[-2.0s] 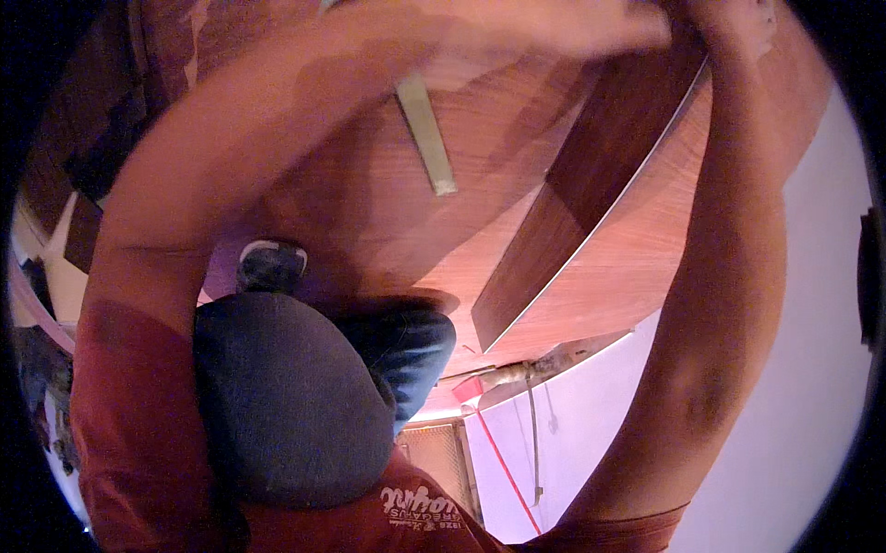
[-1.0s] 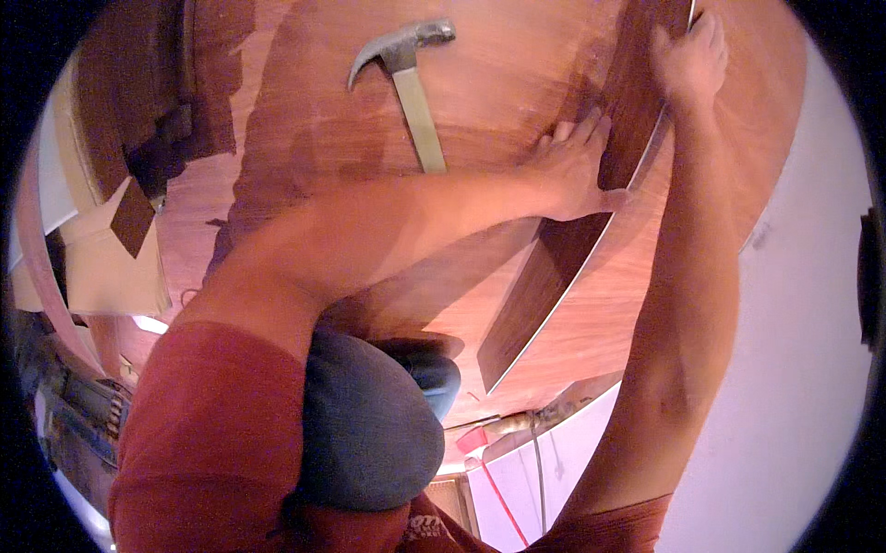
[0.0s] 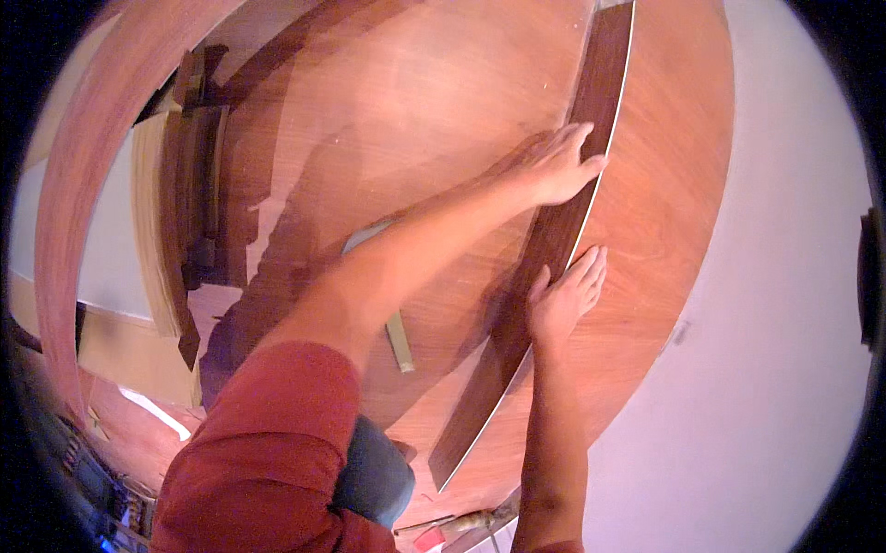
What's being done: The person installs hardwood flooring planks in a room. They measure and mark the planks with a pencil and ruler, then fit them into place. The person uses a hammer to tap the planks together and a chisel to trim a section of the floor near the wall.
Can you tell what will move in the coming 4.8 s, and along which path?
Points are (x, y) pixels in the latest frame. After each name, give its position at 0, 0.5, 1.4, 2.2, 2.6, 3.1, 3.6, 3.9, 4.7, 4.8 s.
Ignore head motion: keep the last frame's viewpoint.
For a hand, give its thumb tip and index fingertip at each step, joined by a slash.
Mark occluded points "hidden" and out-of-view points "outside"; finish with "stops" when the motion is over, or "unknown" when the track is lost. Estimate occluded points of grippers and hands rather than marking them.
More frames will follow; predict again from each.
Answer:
long wood-grain flooring plank with gray underside: (556, 235) (559, 217) (493, 281) (472, 371) (466, 376) (462, 385) stops
left hand: (597, 159)/(576, 125) (619, 118)/(597, 86) (555, 201)/(535, 202) (517, 299)/(508, 299) (519, 303)/(524, 283) (526, 307)/(523, 289) (530, 318)/(514, 293) (527, 323)/(511, 296) stops
right hand: (549, 268)/(598, 249) (544, 275)/(592, 254) (454, 334)/(477, 318) (458, 442)/(443, 415) (457, 442)/(448, 420) (452, 449)/(449, 430) (448, 449)/(446, 432) (440, 441)/(438, 429) (451, 447)/(442, 426) (451, 447)/(441, 426)

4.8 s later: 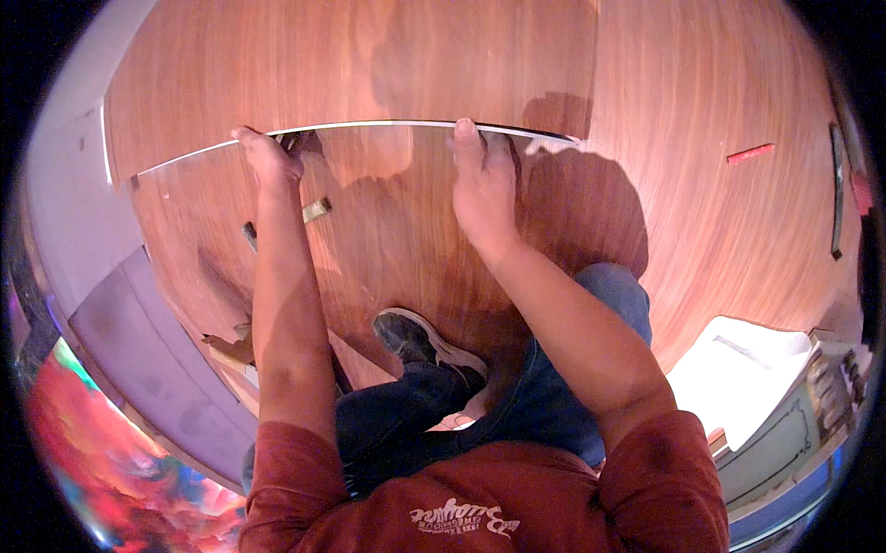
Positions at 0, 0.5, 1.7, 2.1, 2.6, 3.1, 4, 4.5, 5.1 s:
long wood-grain flooring plank with gray underside: (353, 124) (360, 123) (371, 138) (362, 135) (363, 147) (365, 137) (331, 125) (353, 122) (366, 120)
left hand: (242, 126)/(264, 112) (283, 112)/(297, 92) (266, 132)/(292, 119) (278, 131)/(300, 122) (307, 148)/(314, 136) (302, 141)/(312, 131) (284, 126)/(314, 114) (281, 128)/(316, 111) (286, 121)/(305, 108)
right hand: (461, 123)/(464, 128) (461, 121)/(471, 121) (484, 155)/(476, 142) (498, 146)/(482, 140) (485, 164)/(471, 158) (484, 151)/(467, 149) (493, 125)/(488, 122) (488, 124)/(485, 124) (484, 119)/(480, 129)

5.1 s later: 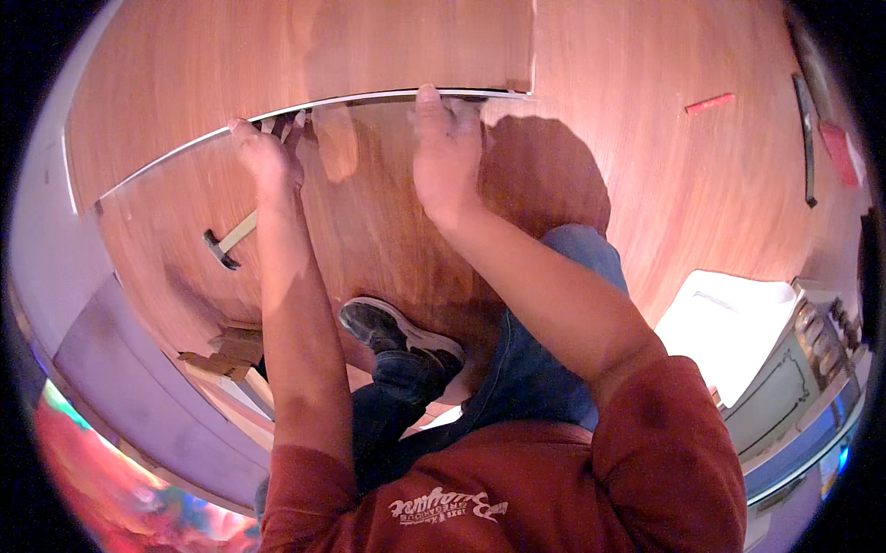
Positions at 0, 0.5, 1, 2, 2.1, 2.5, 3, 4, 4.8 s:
long wood-grain flooring plank with gray underside: (312, 106) (316, 105) (310, 111) (300, 159) (298, 171) (300, 177) (264, 197) stops
left hand: (234, 119)/(253, 104) (233, 122)/(259, 107) (237, 132)/(260, 115) (313, 154)/(319, 152) (313, 162)/(319, 159) (326, 176)/(341, 180) (343, 217)/(340, 217) (351, 219)/(348, 216) (383, 188)/(376, 183)
right hand: (427, 89)/(426, 102) (410, 89)/(434, 87) (410, 105)/(427, 98) (435, 171)/(413, 164) (430, 184)/(406, 180) (386, 228)/(380, 240) (481, 117)/(494, 111) (493, 89)/(517, 98) (498, 56)/(503, 61)

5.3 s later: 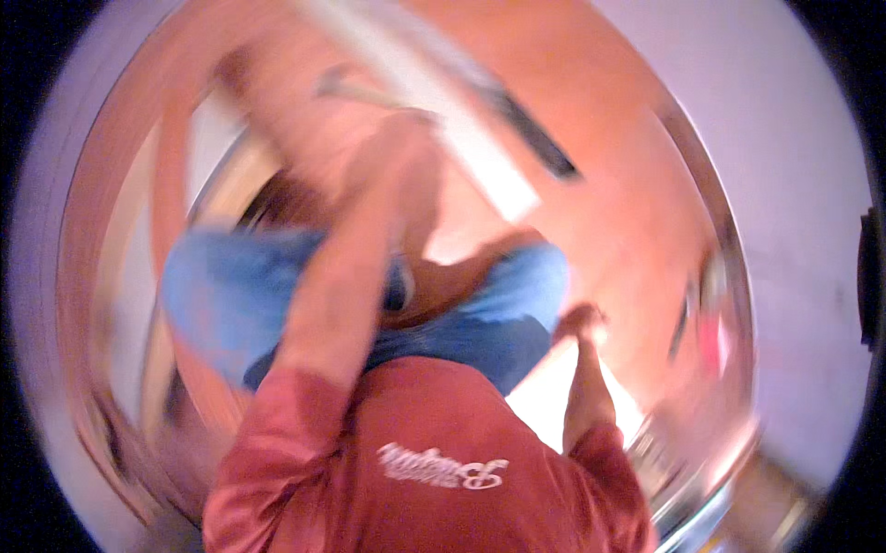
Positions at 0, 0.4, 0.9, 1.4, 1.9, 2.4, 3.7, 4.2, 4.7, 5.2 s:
white foam sheet: (554, 401) (554, 401) (573, 398) (601, 441) (602, 434) stops
metal square ruler: hidden hidden hidden hidden hidden (447, 508) (508, 230) (529, 221) (536, 212) (542, 205)
left hand: (433, 141)/(435, 120) outside (480, 38)/outside (593, 159)/(674, 146) (198, 48)/(221, 12) (295, 144)/(315, 141) (496, 177)/(505, 205) (523, 186)/(529, 200) (529, 183)/(530, 200) (534, 180)/(531, 195)
right hand: (584, 308)/(586, 306) (515, 346)/(537, 348) (516, 346)/(538, 349) (554, 434)/(567, 430) (484, 447)/(501, 435) (480, 503)/(474, 509) (538, 306)/(537, 257) (531, 242)/(535, 212) (542, 226)/(540, 198) (548, 200)/(546, 181)

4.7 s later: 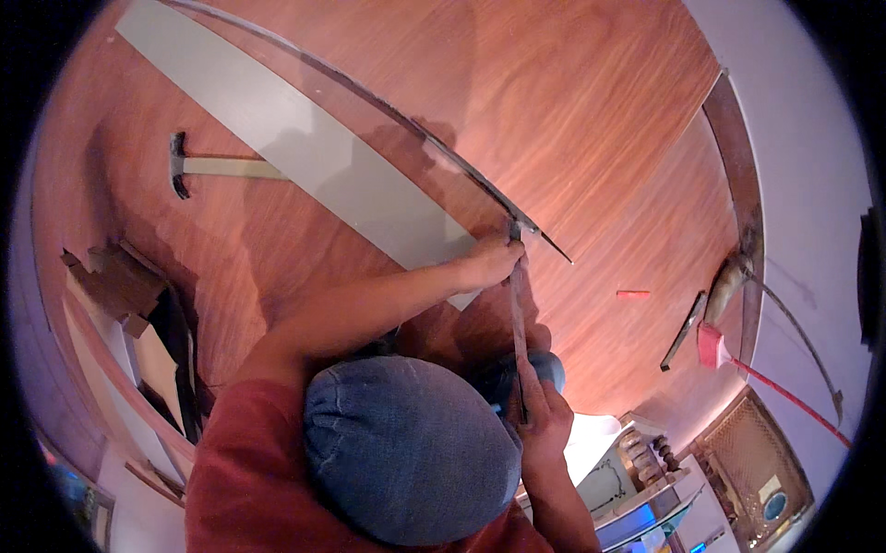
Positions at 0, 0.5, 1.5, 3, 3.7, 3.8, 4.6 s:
metal square ruler: (519, 321) (527, 319) (529, 311) (537, 321) (545, 323) (544, 323) (558, 315)
left hand: (521, 242)/(519, 262) (528, 239)/(521, 253) (528, 247)/(522, 259) (534, 251)/(530, 277) (543, 273)/(537, 290) (543, 270)/(537, 286) (544, 241)/(543, 270)
right hand: (515, 381)/(520, 349) (528, 366)/(532, 337) (533, 366)/(535, 339) (542, 370)/(542, 344) (549, 383)/(550, 358) (550, 381)/(552, 357) (567, 355)/(569, 338)

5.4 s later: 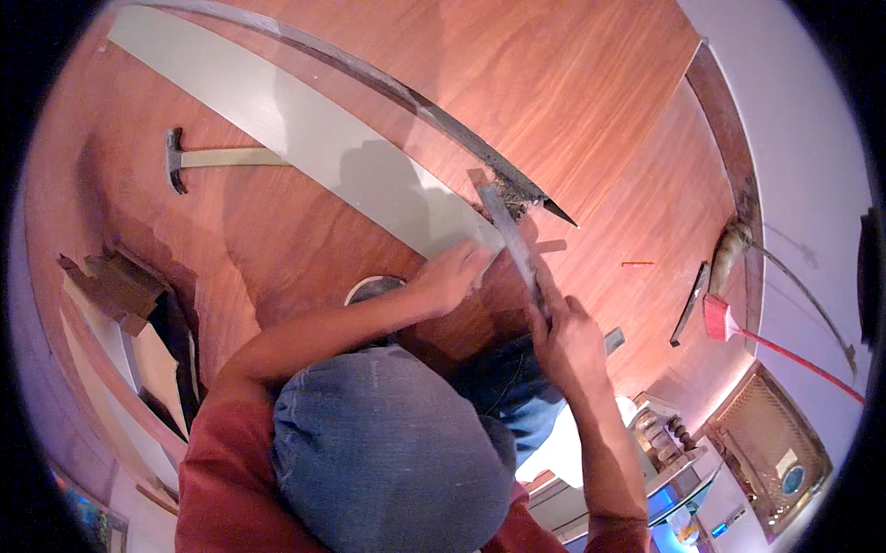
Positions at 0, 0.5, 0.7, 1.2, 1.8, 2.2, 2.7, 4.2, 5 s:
long wood-grain flooring plank with gray underside: (307, 131) (307, 131) (307, 131) (307, 131) (307, 131) (307, 131) (307, 131) (272, 162) (252, 174)
metal square ruler: (519, 253) (550, 251) (536, 235) (548, 248) (564, 267) (572, 257) (536, 232) (599, 340) (599, 340)
pile of dark debris: (509, 202) (503, 206) (498, 205) (508, 210) (518, 217) (520, 218) (513, 217) (517, 214) (565, 255)
left hand: (485, 257)/(479, 267) (448, 315)/(446, 308) (446, 316)/(445, 308) (446, 315)/(446, 306) (446, 315)/(444, 308) (445, 315)/(445, 308) (445, 315)/(446, 308) (408, 283)/(437, 275) (378, 301)/(410, 293)
right hand: (533, 314)/(544, 277) (561, 295)/(565, 271) (555, 282)/(558, 261) (567, 296)/(571, 270) (574, 299)/(576, 276) (584, 276)/(581, 263) (562, 282)/(562, 254) (499, 249)/(518, 216) (441, 216)/(474, 183)

